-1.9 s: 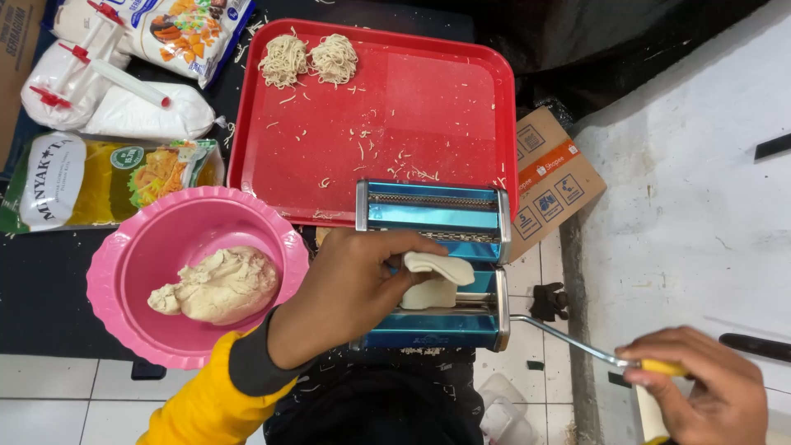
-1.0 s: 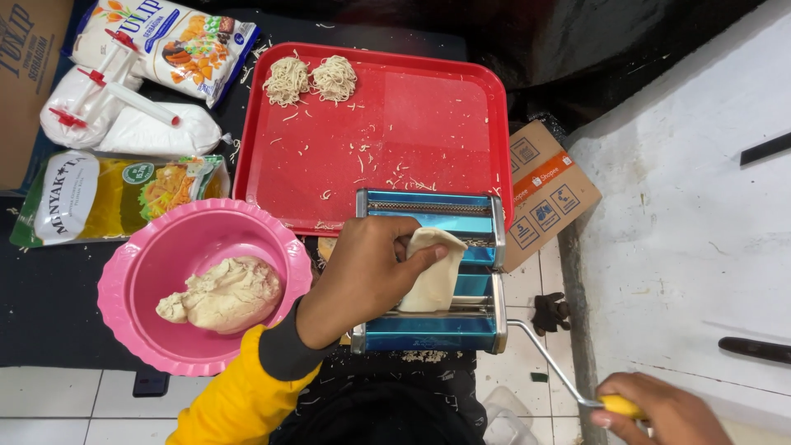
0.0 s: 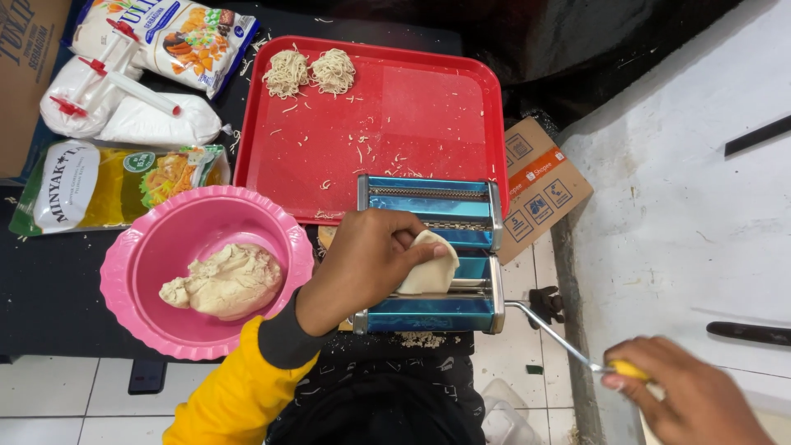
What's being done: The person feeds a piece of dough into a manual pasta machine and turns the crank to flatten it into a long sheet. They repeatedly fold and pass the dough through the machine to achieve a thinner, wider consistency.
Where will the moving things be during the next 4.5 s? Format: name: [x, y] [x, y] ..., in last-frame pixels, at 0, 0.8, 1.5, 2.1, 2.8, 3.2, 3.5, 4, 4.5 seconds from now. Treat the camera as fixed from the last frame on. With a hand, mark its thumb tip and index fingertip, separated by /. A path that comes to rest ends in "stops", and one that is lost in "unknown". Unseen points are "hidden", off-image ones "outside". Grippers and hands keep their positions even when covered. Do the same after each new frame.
flattened dough sheet: [431, 266] [426, 283] [429, 294] [450, 340] [449, 262] [417, 299] [432, 295] [456, 323] [444, 291]
pasta machine crank with yellow handle: [596, 367] [589, 377] [532, 310] [607, 270] stops
left hand: [445, 248]/[429, 250] [399, 305]/[358, 346] [410, 334]/[412, 342] [452, 364]/[446, 352] [437, 365]/[467, 302] [400, 272]/[448, 266] [399, 264]/[463, 276] [453, 333]/[473, 328] [448, 330]/[445, 298]
right hand: [609, 378]/[607, 375] [593, 394]/[589, 379] [527, 316]/[522, 322] [503, 350]/[487, 318] [473, 191]/[462, 175] [424, 324]/[396, 280] [432, 338]/[399, 307] [454, 275]/[452, 281] [481, 260]/[483, 255]

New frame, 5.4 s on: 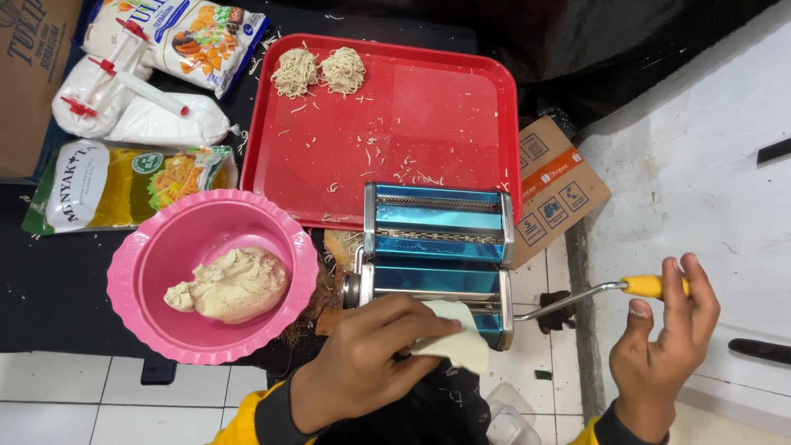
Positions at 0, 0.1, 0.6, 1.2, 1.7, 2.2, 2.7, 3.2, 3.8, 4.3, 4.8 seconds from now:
flattened dough sheet: [457, 340] [457, 322] [443, 275] [430, 280] [430, 280] [430, 280] [430, 280] [430, 280] [436, 298] [436, 363] [472, 311]
pasta machine crank with yellow handle: [620, 284] [612, 268] [548, 263] [560, 379] [573, 250] [563, 386] [572, 250] [575, 399] [569, 250] [535, 325] hidden
left hand: [443, 345]/[456, 323] [444, 321]/[450, 299] [444, 250]/[443, 229] [384, 238]/[366, 204] [388, 234]/[366, 201] [379, 237]/[363, 205] [384, 234]/[369, 204] [375, 241]/[362, 213] [422, 338]/[422, 357] [438, 385]/[448, 373] [455, 392]/[477, 312]
right hand: [648, 300]/[671, 265] [642, 276]/[652, 246] [576, 256]/[556, 245] [548, 398]/[567, 384] [573, 230]/[584, 253] [587, 399]/[583, 400] [567, 234]/[579, 256] [598, 410]/[593, 413] [563, 240]/[576, 258] [507, 392]/[540, 358] [484, 300]/[473, 275]

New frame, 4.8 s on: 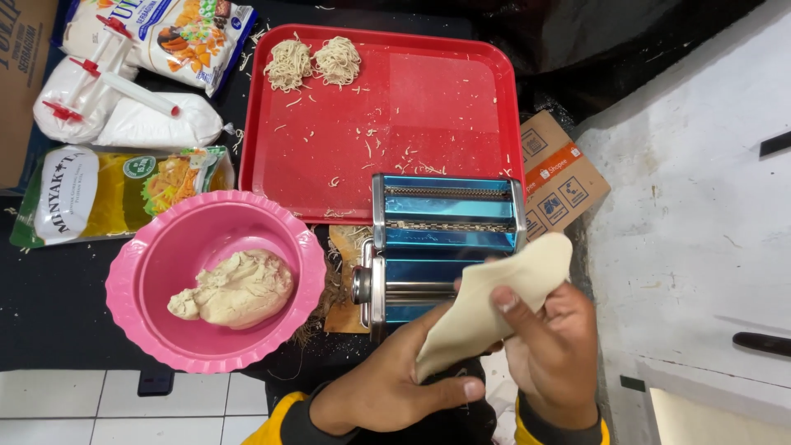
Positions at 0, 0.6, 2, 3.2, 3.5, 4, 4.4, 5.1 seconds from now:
flattened dough sheet: [488, 303] [444, 319] [454, 336] [484, 332] [474, 259] [450, 264] stops
pasta machine crank with yellow handle: hidden hidden hidden [554, 350] [617, 382] [650, 296] [546, 261] [600, 244]
left hand: [480, 388]/[495, 304] [421, 289]/[457, 281] [449, 328]/[462, 320] [463, 352]/[479, 321] [472, 250]/[468, 238] [400, 229]/[376, 194] [398, 234]/[370, 198] [391, 233]/[369, 198]
right hand: [501, 291]/[486, 266] [466, 327]/[449, 284] [478, 332]/[480, 311] [558, 356]/[558, 347] [616, 397]/[620, 377] [644, 302]/[640, 287] [549, 266]/[543, 279] [603, 250]/[602, 252]

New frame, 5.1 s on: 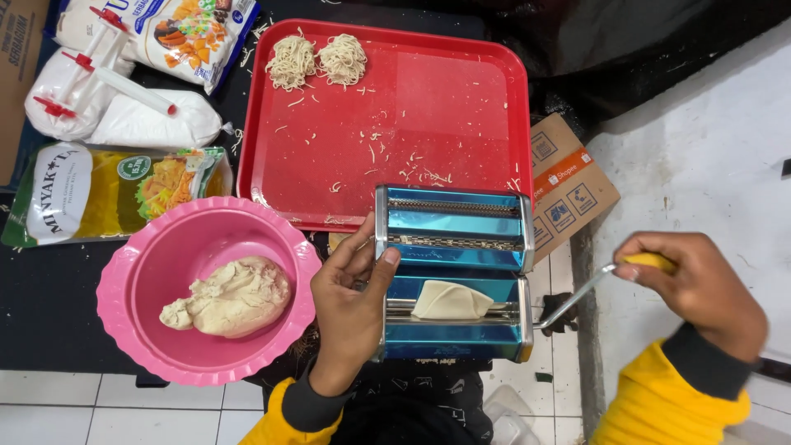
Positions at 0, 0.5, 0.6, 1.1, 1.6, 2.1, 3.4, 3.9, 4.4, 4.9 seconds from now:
flattened dough sheet: [450, 302] [450, 302] [450, 302] [450, 302] hidden hidden [456, 384] [456, 324] [470, 335] [469, 310]
pasta machine crank with yellow handle: [612, 267] [586, 402] [631, 408] [576, 254] [592, 408] [599, 258] stops
left hand: [394, 255]/[372, 214] [387, 253]/[354, 235] [389, 251]/[356, 236] [404, 369]/[373, 330] [426, 346]/[435, 353] [427, 363]/[406, 347] [415, 344]/[431, 330] [442, 301]/[435, 243] [432, 298]/[458, 285] [460, 344]/[476, 294]
right hand: [615, 272]/[613, 274] [583, 407]/[606, 429] [637, 426]/[639, 416] [577, 259]/[573, 262] [588, 406]/[626, 433] [587, 291]/[626, 263] [499, 355]/[499, 318] [488, 289]/[498, 269] [493, 328]/[491, 298] [458, 370]/[487, 295]

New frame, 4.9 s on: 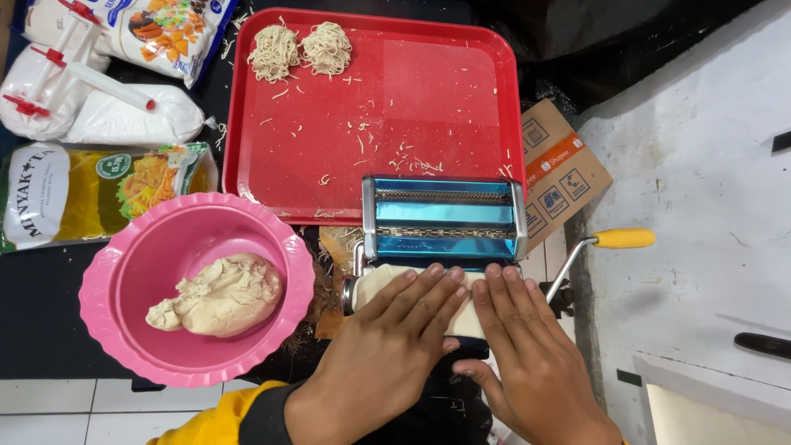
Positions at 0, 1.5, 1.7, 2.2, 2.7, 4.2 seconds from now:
flattened dough sheet: [455, 304] [467, 314] [469, 318] [458, 320] [459, 320] [448, 304]
left hand: [451, 339]/[465, 287] [435, 291]/[442, 308] [457, 311]/[442, 301] [442, 327]/[423, 325] [458, 338]/[461, 300] [414, 282]/[420, 240]
right hand: [450, 365]/[476, 287] [483, 311]/[483, 272] [513, 306]/[496, 300] [464, 329]/[473, 303] [497, 301]/[503, 258] [482, 282]/[481, 270]

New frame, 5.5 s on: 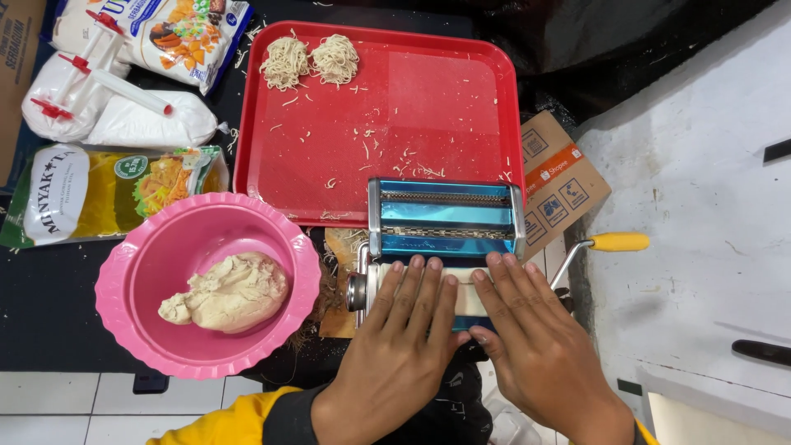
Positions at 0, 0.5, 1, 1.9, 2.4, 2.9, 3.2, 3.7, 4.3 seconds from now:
flattened dough sheet: [463, 293] [461, 295] [456, 293] [487, 295] [500, 301] [500, 303] [499, 302] [488, 299] [474, 297]
left hand: [472, 333]/[453, 280] [468, 339]/[461, 280] [442, 322]/[450, 278] [464, 284]/[490, 251] [474, 284]/[488, 292] [494, 301]/[483, 291] [486, 296]/[468, 292] [484, 301]/[470, 292] [470, 299]/[459, 284]
right hand: [477, 327]/[477, 274] [472, 334]/[469, 279] [458, 327]/[458, 281] [504, 286]/[513, 267] [514, 298]/[523, 269] [510, 302]/[522, 268] [504, 303]/[520, 270] [492, 303]/[511, 272] [481, 300]/[505, 274]

